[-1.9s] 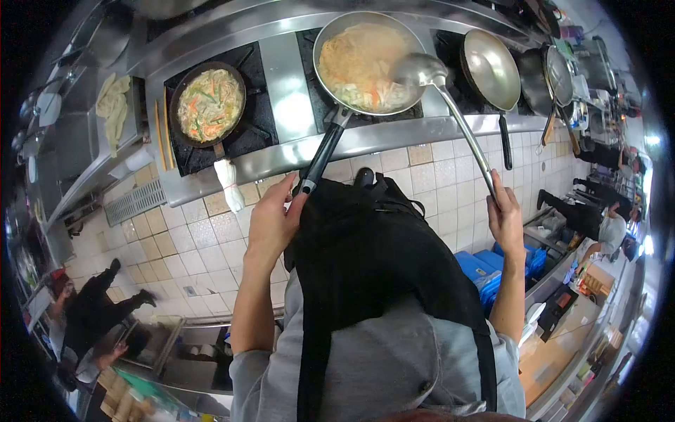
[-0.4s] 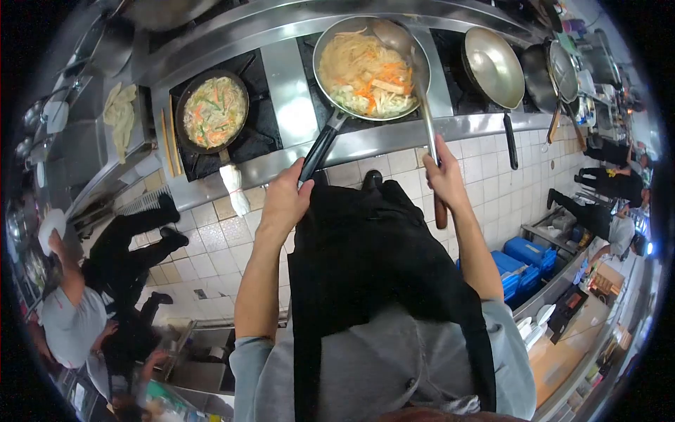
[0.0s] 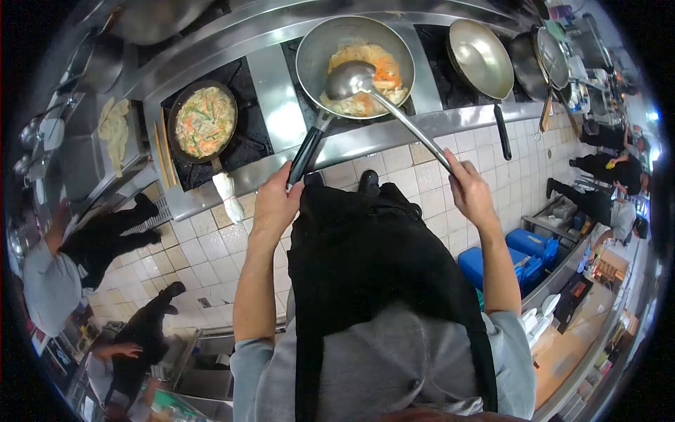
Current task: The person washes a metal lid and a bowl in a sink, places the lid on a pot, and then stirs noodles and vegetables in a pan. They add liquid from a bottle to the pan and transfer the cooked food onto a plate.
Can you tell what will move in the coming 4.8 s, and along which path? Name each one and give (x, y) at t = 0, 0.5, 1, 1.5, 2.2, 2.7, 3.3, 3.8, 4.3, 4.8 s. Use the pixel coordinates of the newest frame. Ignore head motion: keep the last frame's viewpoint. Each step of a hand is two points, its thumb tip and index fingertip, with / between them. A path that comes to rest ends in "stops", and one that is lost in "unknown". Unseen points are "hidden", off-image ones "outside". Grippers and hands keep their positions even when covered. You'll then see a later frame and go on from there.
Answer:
long steel ladle with wooden grip: (405, 121) (405, 131) outside hidden hidden hidden (470, 109) (558, 92) (554, 36) (527, 17)
left hand: (300, 184)/(288, 162) (296, 192)/(283, 166) (217, 252)/(206, 232) (219, 298)/(221, 293) (265, 311)/(267, 310) (269, 302)/(267, 300) (317, 289)/(307, 288) (289, 274)/(278, 272) (328, 296)/(323, 294) (266, 326)/(266, 321)
right hand: (457, 179)/(449, 150) (437, 204)/(439, 174) (464, 9)/outside unknown

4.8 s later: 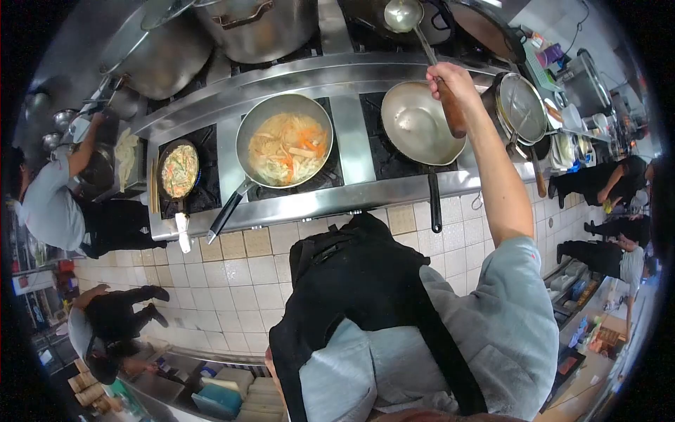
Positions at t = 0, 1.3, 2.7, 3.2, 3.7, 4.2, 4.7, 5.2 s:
long steel ladle with wooden grip: (431, 58) (382, 171) (360, 182) (334, 188) (339, 179) (331, 183) (322, 188) (280, 201)
left hand: (200, 343)/(204, 341) (258, 326)/(256, 325) (220, 233)/(211, 219) (220, 234)/(213, 221) (224, 237)/(217, 224) (240, 236)/(233, 227) (239, 234)/(232, 235) (233, 233)/(226, 233)
right hand: (431, 68)/(431, 74) (411, 196)/(394, 184) (434, 224)/(396, 191) (368, 232)/(360, 202) (359, 226)/(361, 199) (343, 222)/(347, 197) (330, 229)/(336, 204) (292, 228)/(290, 224)

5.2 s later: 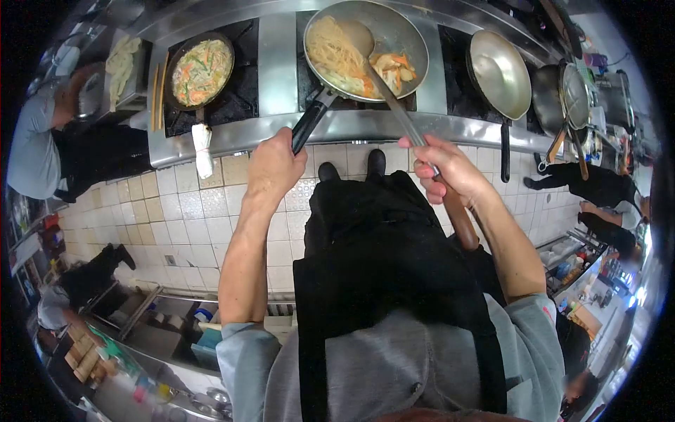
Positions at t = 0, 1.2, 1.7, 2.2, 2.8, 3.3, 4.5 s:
long steel ladle with wooden grip: (400, 113) (417, 86) (468, 129) (444, 98) (447, 110) (476, 86) (451, 44)
left hand: (298, 150)/(288, 148) (290, 146)/(280, 144) (290, 145)/(279, 142) (296, 143)/(281, 126) (285, 139)/(270, 121) (278, 196)/(265, 182) (414, 59)/(399, 40)
right hand: (418, 151)/(404, 145) (451, 137)/(446, 108) (516, 191)/(512, 161) (470, 148)/(470, 125) (470, 169)/(472, 143) (482, 142)/(483, 119) (464, 138)/(463, 115)

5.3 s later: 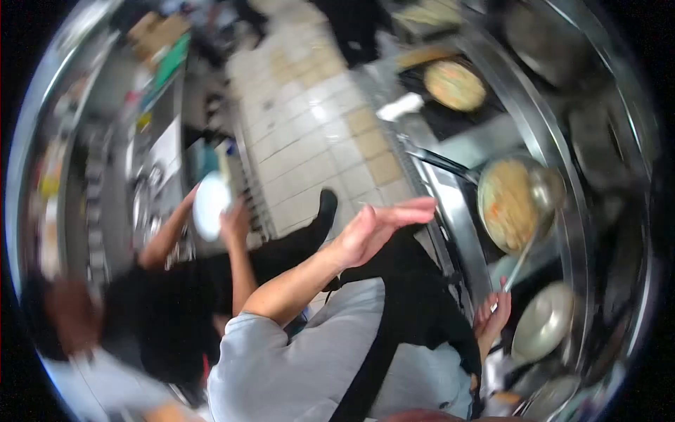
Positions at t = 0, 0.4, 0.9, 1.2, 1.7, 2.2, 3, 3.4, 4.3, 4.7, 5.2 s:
long steel ladle with wooden grip: (525, 251) (458, 292) (384, 283) (384, 283) (384, 283) (384, 283) (384, 283) (384, 283) (384, 283) (384, 283) (507, 212)
squeeze bottle of dark sauce: hidden hidden (152, 311) (152, 311) (152, 311) (152, 311) (153, 308) (128, 304) (263, 249) (302, 175) (420, 90)
left hand: (352, 207)/(426, 220) (286, 264)/(316, 254) (194, 285)/(194, 282) (184, 295)/(187, 293) (110, 385)/(87, 376) (99, 352)/(83, 339) (161, 290)/(159, 300) (131, 301)/(126, 309) (270, 278)/(279, 229) (315, 210)/(332, 157) (408, 115)/(424, 97)
right hand: (504, 292)/(504, 279) (496, 282)/(483, 270) (385, 246)/(385, 245) (347, 239)/(350, 240) (329, 226)/(334, 230) (323, 231)/(328, 235) (267, 237)/(273, 235) (247, 228)/(251, 222) (272, 273)/(291, 240) (484, 288)/(501, 283) (472, 258)/(466, 245)

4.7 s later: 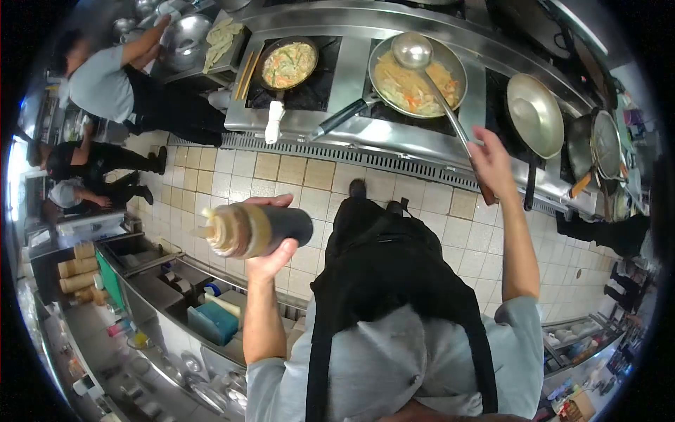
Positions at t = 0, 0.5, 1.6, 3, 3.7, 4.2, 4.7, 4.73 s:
long steel ladle with wooden grip: (448, 113) (425, 104) (481, 134) (478, 118) (424, 101) (332, 205) (272, 276) (271, 279)
squeeze bottle of dark sauce: (256, 230) (263, 78) (369, 70) (360, 51) (302, 194) outside outside outside
left hand: (296, 243)/(264, 197) (275, 111)/(274, 91) (343, 78)/(366, 58) (353, 69)/(348, 44) (317, 210)/(268, 181) (263, 419)/outside outside outside
right hand: (468, 146)/(474, 129) (436, 141)/(422, 141) (472, 187)/(482, 172) (466, 175)/(474, 161) (457, 166)/(444, 150) (387, 244)/(372, 230) (302, 311)/(297, 305) (300, 315)/(296, 308)

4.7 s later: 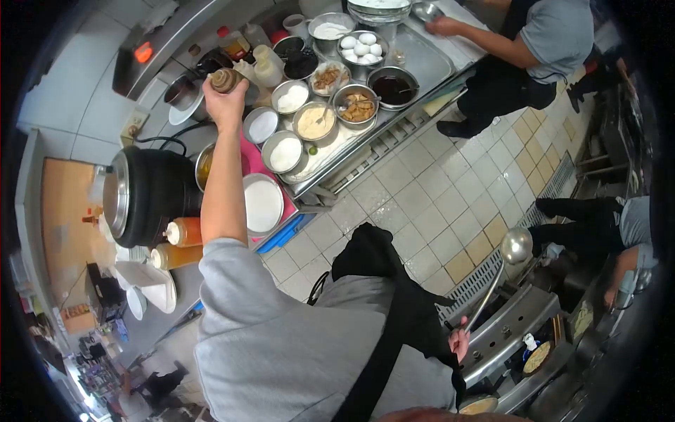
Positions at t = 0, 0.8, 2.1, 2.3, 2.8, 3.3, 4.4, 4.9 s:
long steel ladle with wooden grip: (488, 294) (487, 314) outside outside outside outside (504, 413) (529, 404)
squeeze bottle of dark sauce: (225, 81) (235, 85) hidden hidden hidden (229, 109) (229, 109) hidden
left hand: (246, 80)/(216, 77) (248, 81)/(226, 81) (435, 270)/(438, 254) (485, 310)/(493, 301) (443, 322)/(449, 310) (396, 332)/(397, 317) (481, 288)/(487, 257) unknown
right hand: (464, 330)/(465, 318) (457, 338)/(461, 326) outside outside outside outside (477, 419)/(480, 417) (505, 410)/(510, 408)

